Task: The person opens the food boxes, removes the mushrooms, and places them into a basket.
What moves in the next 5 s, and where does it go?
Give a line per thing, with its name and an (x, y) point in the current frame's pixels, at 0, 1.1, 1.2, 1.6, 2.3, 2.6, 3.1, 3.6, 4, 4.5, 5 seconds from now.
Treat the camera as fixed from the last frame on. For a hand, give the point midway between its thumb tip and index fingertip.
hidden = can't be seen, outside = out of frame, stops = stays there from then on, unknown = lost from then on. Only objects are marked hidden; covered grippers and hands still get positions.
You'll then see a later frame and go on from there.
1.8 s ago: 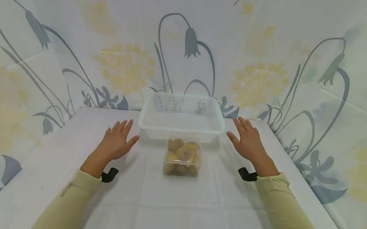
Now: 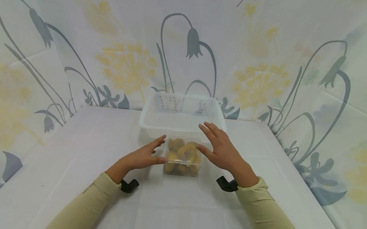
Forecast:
left hand: (169, 147) (174, 150) (174, 150) (174, 150) (175, 150) (176, 150) (177, 151) (175, 150) (173, 149) stops
right hand: (200, 136) (182, 154) (182, 155) (178, 157) (175, 157) (175, 157) (175, 155) (179, 151) (189, 141) (195, 124) (199, 121)

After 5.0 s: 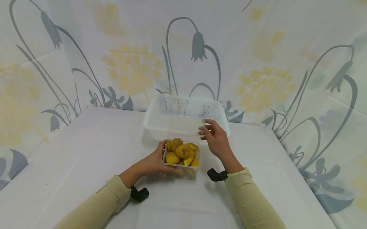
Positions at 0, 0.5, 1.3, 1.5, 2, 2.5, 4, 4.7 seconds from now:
right hand: (203, 124) (203, 124) (202, 126) (202, 127) (201, 131) (194, 136) (179, 157) (180, 156)

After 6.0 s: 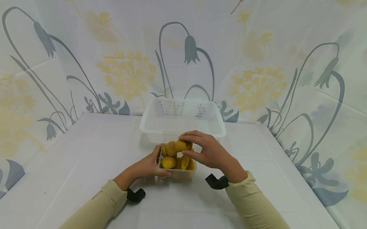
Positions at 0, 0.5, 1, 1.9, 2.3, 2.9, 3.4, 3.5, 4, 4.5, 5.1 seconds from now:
yellow mushroom with brown-spotted cap: (182, 146) (192, 136) (202, 127) (211, 120) (210, 121) (210, 124) (210, 127) (210, 127) (204, 134) stops
right hand: (183, 147) (192, 138) (204, 127) (212, 121) (211, 122) (212, 124) (211, 127) (211, 127) (211, 128) (208, 128) (201, 131)

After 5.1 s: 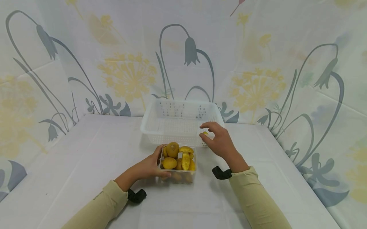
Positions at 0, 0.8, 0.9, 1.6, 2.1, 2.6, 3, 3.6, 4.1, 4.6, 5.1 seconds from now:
yellow mushroom with thick stem: (186, 158) (186, 158) (186, 158) (186, 158) (186, 158) (187, 157) (187, 157) (190, 154) (196, 145) (204, 135) (212, 129)
right hand: (202, 131) (190, 141) (189, 142) (184, 149) (184, 150) (187, 151) (189, 154) (194, 150) (202, 142) (209, 133) (217, 127)

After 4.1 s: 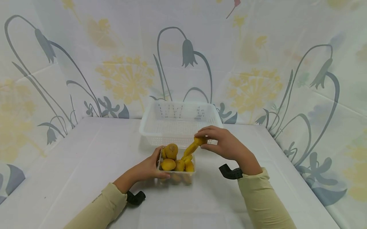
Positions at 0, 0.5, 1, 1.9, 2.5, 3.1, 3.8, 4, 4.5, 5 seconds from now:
yellow mushroom with thick stem: (194, 146) (202, 136) (210, 130) (207, 126) (204, 129) (200, 135) stops
right hand: (200, 142) (207, 133) (215, 127) (211, 125) (208, 129) (207, 132) (201, 132) (198, 134) (189, 139) (180, 146)

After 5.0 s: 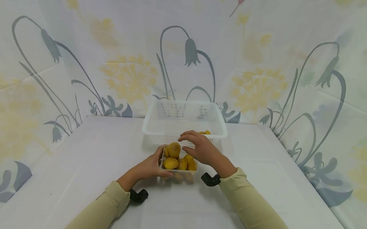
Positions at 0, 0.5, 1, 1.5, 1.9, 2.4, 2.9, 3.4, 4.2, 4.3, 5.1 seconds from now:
yellow mushroom with tapered stem: (174, 149) (174, 149) (174, 151) (174, 151) (176, 149) (184, 139) (191, 132) (201, 126) (211, 120) (211, 120) (206, 122)
right hand: (182, 145) (176, 149) (173, 153) (174, 152) (177, 148) (185, 139) (193, 131) (204, 124) (213, 118) (213, 119) (209, 120)

